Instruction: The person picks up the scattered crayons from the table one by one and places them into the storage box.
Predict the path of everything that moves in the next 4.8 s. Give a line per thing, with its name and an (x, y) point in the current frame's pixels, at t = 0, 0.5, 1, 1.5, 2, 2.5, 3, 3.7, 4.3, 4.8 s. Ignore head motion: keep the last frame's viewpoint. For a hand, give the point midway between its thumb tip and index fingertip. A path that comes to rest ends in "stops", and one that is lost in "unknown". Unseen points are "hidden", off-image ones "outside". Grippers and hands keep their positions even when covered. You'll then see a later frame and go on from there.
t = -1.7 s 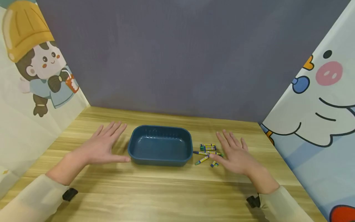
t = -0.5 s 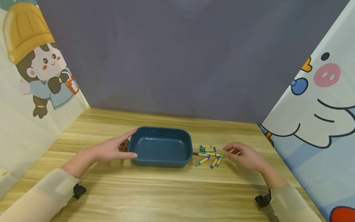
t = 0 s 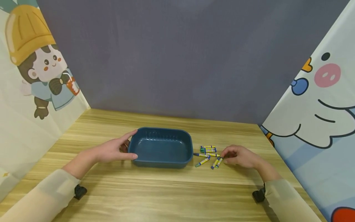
green crayon with yellow wrapper: (220, 162) (222, 164) (222, 165) (216, 154) (197, 140) (170, 134) (150, 133) (147, 144) stops
right hand: (225, 161) (225, 163) (228, 165) (221, 157) (202, 143) (175, 137) (154, 136) (150, 145) stops

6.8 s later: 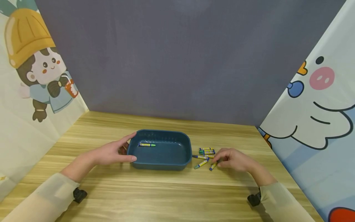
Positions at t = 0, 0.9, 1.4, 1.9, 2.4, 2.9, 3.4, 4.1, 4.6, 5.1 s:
blue crayon with yellow wrapper: (214, 165) (211, 158) (202, 148) (185, 143) (163, 141) (149, 144) (146, 147) stops
right hand: (217, 166) (215, 161) (204, 150) (184, 144) (163, 142) (149, 145) (145, 149) (146, 149) (145, 148) (150, 138)

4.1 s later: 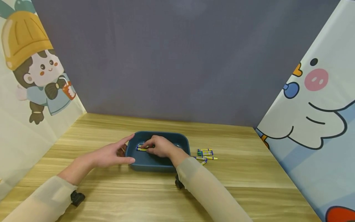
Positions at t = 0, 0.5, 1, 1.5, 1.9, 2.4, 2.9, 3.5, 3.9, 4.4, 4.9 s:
yellow crayon with yellow wrapper: (211, 158) (211, 158) (211, 158) (211, 158) (211, 158) (210, 158) (209, 158) (210, 152) (204, 147) (188, 142) (165, 143)
right hand: (144, 151) (143, 150) (149, 140) (189, 137) (211, 153) (212, 159) (211, 160) (214, 153) (207, 148) (191, 143) (167, 145)

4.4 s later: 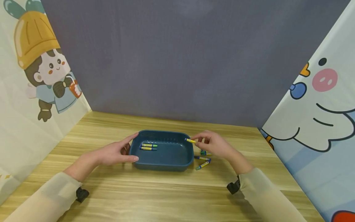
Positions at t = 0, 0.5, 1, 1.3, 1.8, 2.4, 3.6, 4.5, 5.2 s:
yellow crayon with yellow wrapper: (192, 141) (169, 142) (150, 148) (147, 149) stops
teal crayon with yellow wrapper: (203, 165) (203, 165) (203, 165) (203, 165) (203, 165) (203, 165) (203, 165) (203, 164) (205, 148)
right hand: (194, 143) (171, 144) (152, 149) (148, 150) (148, 153) (148, 150) (206, 161) (207, 167) (209, 150)

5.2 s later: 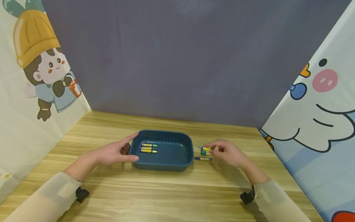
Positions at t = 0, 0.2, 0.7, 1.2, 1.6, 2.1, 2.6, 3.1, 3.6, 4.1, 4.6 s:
teal crayon with yellow wrapper: (205, 149) (201, 145) (180, 141) (161, 144) (148, 148) (146, 152) stops
right hand: (209, 150) (205, 147) (184, 143) (163, 146) (151, 149) (149, 153) (149, 155) (148, 154) (156, 142) (196, 141) (206, 158)

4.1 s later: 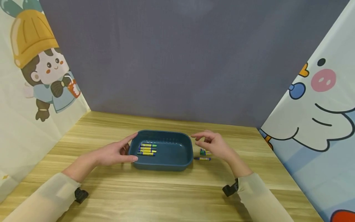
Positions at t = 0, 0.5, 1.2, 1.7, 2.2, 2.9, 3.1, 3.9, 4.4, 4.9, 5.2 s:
dark blue crayon with yellow wrapper: (202, 158) (202, 158) (202, 159) (204, 152) (199, 145) (163, 145) (154, 147) (146, 156) stops
right hand: (195, 141) (205, 158) (204, 161) (208, 154) (201, 147) (165, 146) (156, 148) (146, 157) (146, 158) (146, 156) (152, 147)

